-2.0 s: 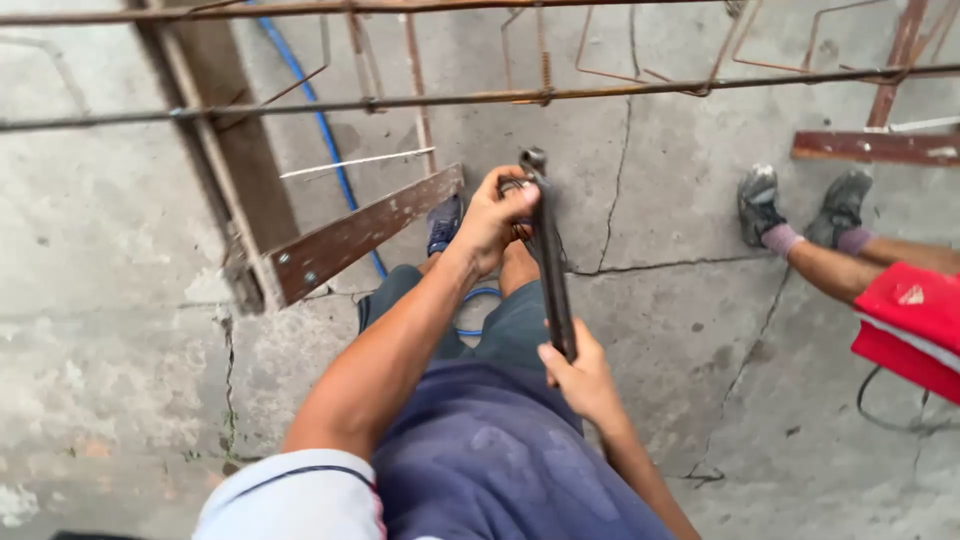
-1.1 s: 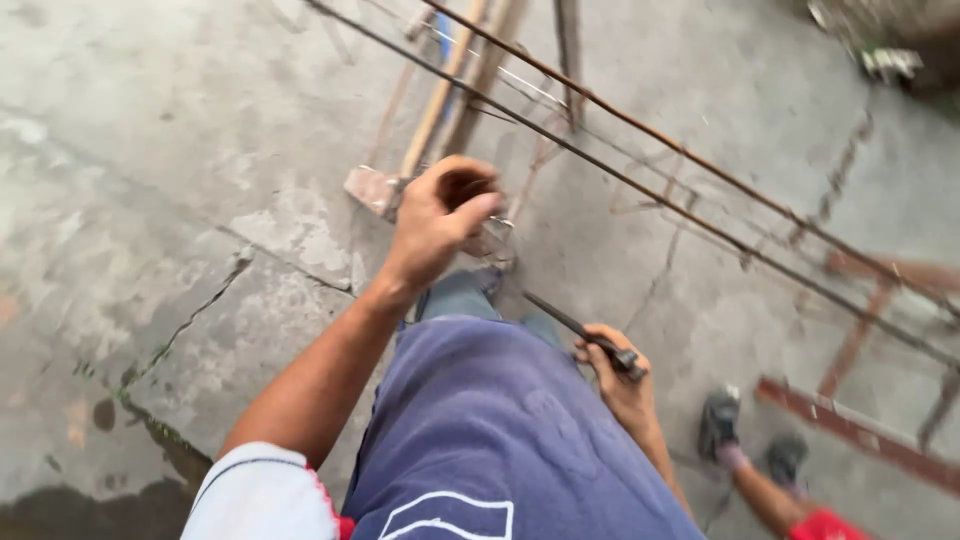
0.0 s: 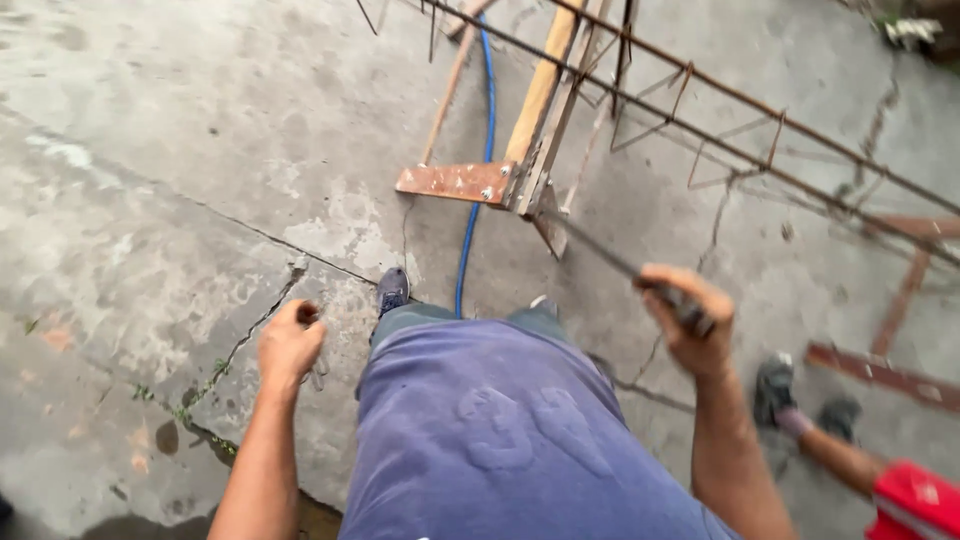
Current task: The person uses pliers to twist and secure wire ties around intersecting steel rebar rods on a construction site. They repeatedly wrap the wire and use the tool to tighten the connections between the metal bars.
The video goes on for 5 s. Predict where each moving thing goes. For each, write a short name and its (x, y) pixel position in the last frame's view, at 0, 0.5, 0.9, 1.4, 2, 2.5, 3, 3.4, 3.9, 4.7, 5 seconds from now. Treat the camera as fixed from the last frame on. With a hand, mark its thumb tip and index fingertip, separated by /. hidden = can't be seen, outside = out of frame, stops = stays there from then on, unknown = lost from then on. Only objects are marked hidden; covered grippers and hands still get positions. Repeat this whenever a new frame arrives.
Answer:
long-handled steel tying pliers: (638, 278) (507, 150) stops
bundle of thin tie wire: (312, 337) (208, 224) (312, 129) (384, 69) (315, 13) outside outside (496, 71) (499, 81) outside outside
left hand: (316, 327)/(315, 311) (225, 231)/(223, 211) (321, 129)/(318, 89) outside/(373, 6) outside (380, 58)/(385, 65) outside (510, 31)/(512, 52) (553, 2)/(556, 40) outside outside
right hand: (641, 293)/(643, 278) (579, 172)/(583, 150) (477, 119)/(477, 101) (441, 51)/(436, 64) outside outside outside/(375, 2) (459, 85)/(462, 80) (484, 105)/(468, 118) (302, 37)/(306, 45) (252, 6)/(257, 31)

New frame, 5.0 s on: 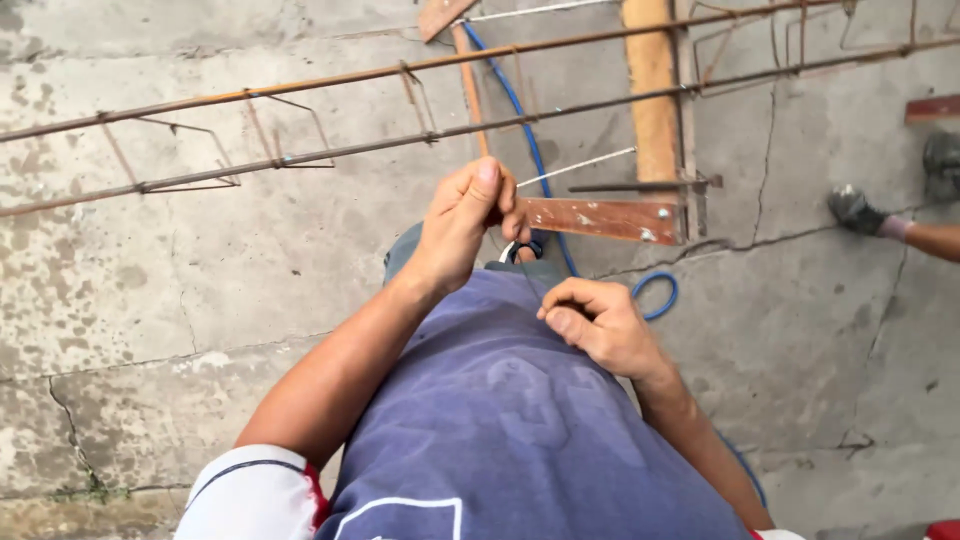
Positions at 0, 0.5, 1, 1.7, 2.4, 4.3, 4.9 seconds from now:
bundle of thin tie wire: (530, 278) (565, 247) (617, 198) (509, 150) hidden (568, 215) (591, 147)
long rebar frame with stirrups: (675, 60) (675, 60) (709, 50) (647, 57) (618, 61) hidden (589, 67)
left hand: (487, 163)/(510, 208) (557, 163)/(569, 208) (487, 87)/(487, 66) (512, 65)/(506, 61) (505, 67)/(510, 61) unknown
right hand: (545, 311)/(541, 316) (574, 282)/(576, 281) (623, 217)/(615, 215) (520, 151)/(518, 152) (521, 153)/(515, 150) (605, 159)/(582, 159) (608, 115)/(585, 126)

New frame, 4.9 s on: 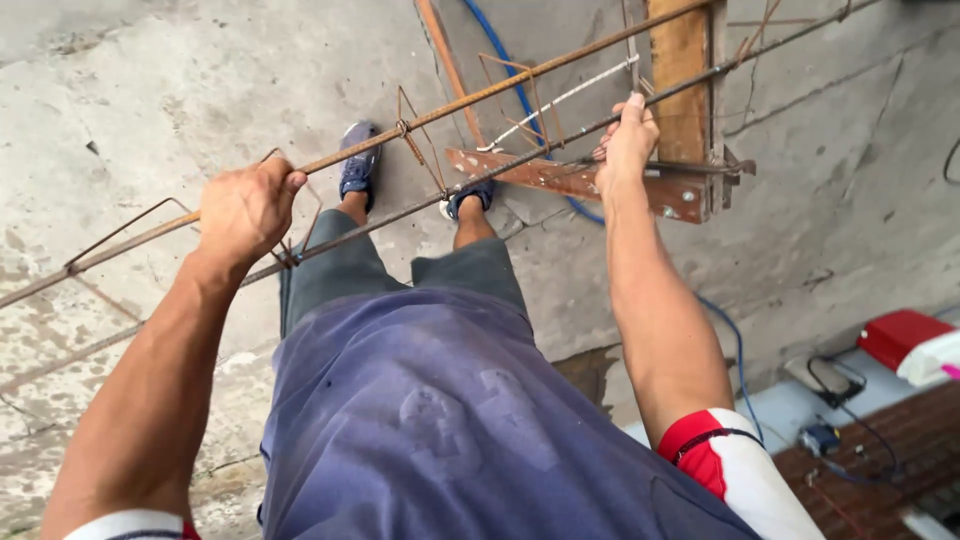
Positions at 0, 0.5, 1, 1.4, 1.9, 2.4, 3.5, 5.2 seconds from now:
bundle of thin tie wire: (622, 135) (609, 143) (599, 157) (595, 159) (536, 184) (529, 188) hidden (296, 356)
long rebar frame with stirrups: (630, 72) (610, 77) (609, 78) (582, 82) (565, 88) (549, 97) (598, 91) (598, 91)
left hand: (298, 177)/(280, 188) (298, 161)/(272, 183) (316, 153)/(292, 130) (516, 87)/(511, 68) (526, 82)/(508, 84) (525, 81)/(508, 79) (548, 150)/(540, 95) (312, 364)/(310, 373)
right hand: (640, 98)/(613, 110) (642, 98)/(618, 110) (639, 94)/(613, 106) (588, 131)/(585, 134) (537, 149)/(549, 131) (541, 149)/(549, 127) (586, 179)/(586, 174) unknown

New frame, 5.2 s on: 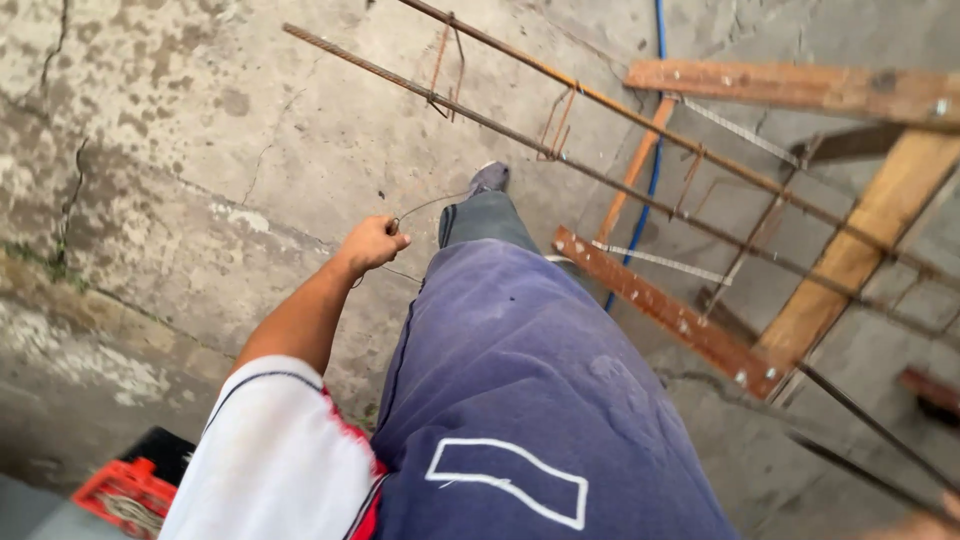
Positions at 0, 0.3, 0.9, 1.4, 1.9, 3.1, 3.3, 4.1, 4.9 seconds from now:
long-handled steel tying pliers: hidden hidden (596, 490) (526, 449) (496, 422) (565, 355) (588, 316) (681, 323) (724, 289)
bundle of thin tie wire: (402, 222) (364, 218) (281, 299) (175, 217) (137, 230) (253, 275) (284, 283) (311, 201) (326, 228)
left hand: (406, 240)/(395, 246) (379, 235)/(365, 245) (294, 311)/(282, 321) (184, 246)/(171, 259) (165, 237)/(150, 246) (275, 272)/(271, 281) (304, 285)/(298, 292) (325, 204)/(320, 212) (347, 225)/(342, 234)

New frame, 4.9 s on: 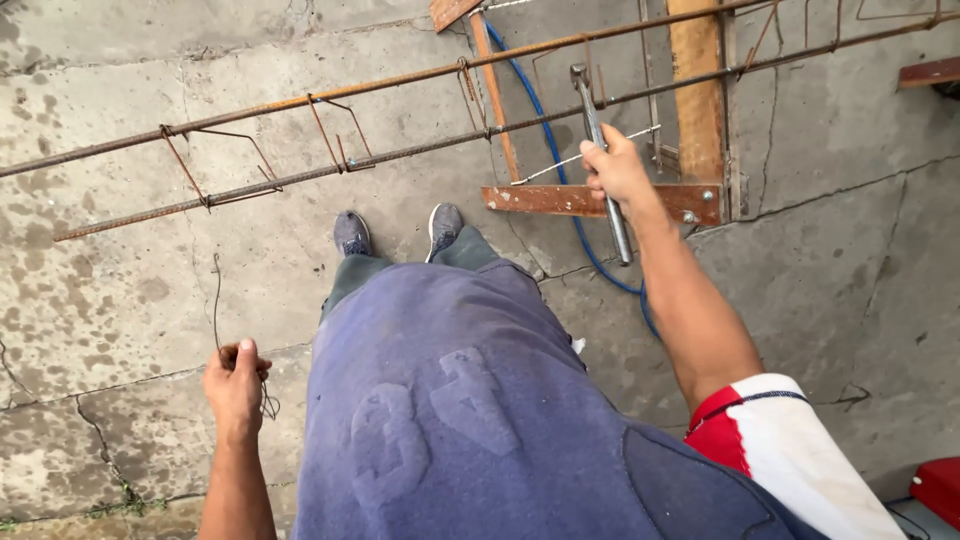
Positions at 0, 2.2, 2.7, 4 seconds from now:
long-handled steel tying pliers: (602, 162) hidden outside outside
bundle of thin tie wire: (233, 353) (185, 233) hidden (178, 231)
long rebar frame with stirrups: (682, 51) (385, 89) (341, 77) (352, 85)
left hand: (247, 337)/(252, 346) (178, 190)/(200, 188) (149, 184)/(173, 188) (172, 195)/(180, 190)
right hand: (584, 143)/(584, 124) outside outside outside

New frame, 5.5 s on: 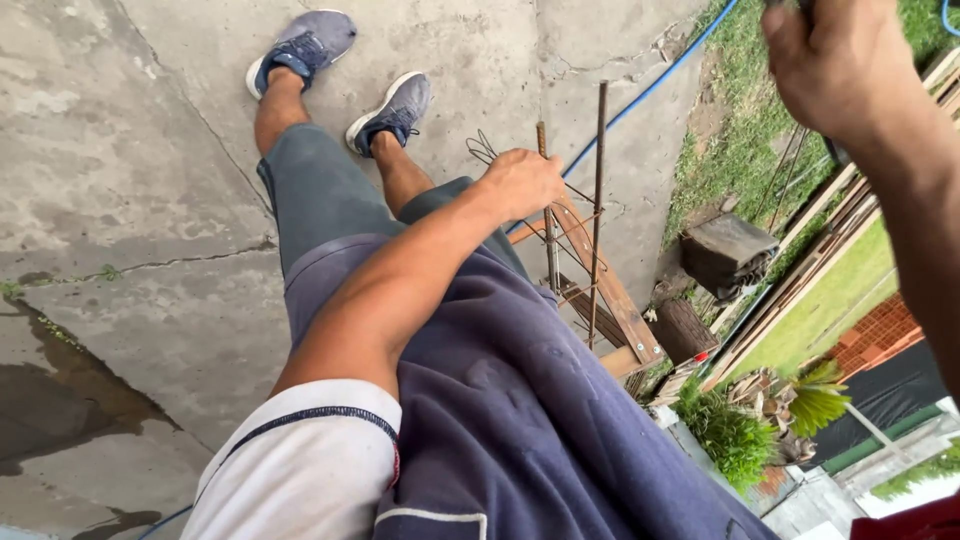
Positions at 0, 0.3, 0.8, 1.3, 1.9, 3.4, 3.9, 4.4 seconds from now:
long-handled steel tying pliers: (818, 75) (840, 112) (875, 167) (551, 394) (358, 400) (489, 445) (512, 435) (516, 419)
bundle of thin tie wire: (486, 152) (494, 146) (462, 155) (479, 160) (504, 167) (600, 307) (562, 359) (555, 375)
long rebar frame with stirrups: (574, 262) (577, 257) (573, 315) (699, 239) (570, 388) stops
left hand: (537, 191)/(539, 188) (529, 191)/(536, 195) (521, 188)/(518, 194) (459, 100)/(453, 100) (504, 184)/(502, 181) (621, 306)/(615, 300) (588, 350)/(587, 345) (562, 376)/(563, 367)
right hand: (777, 31)/(766, 77) (786, 40)/(802, 67) (854, 167)/(846, 212) (536, 397)/(532, 398) (336, 405)/(331, 406) (486, 444)/(484, 440) (497, 441)/(503, 443) (503, 424)/(513, 429)

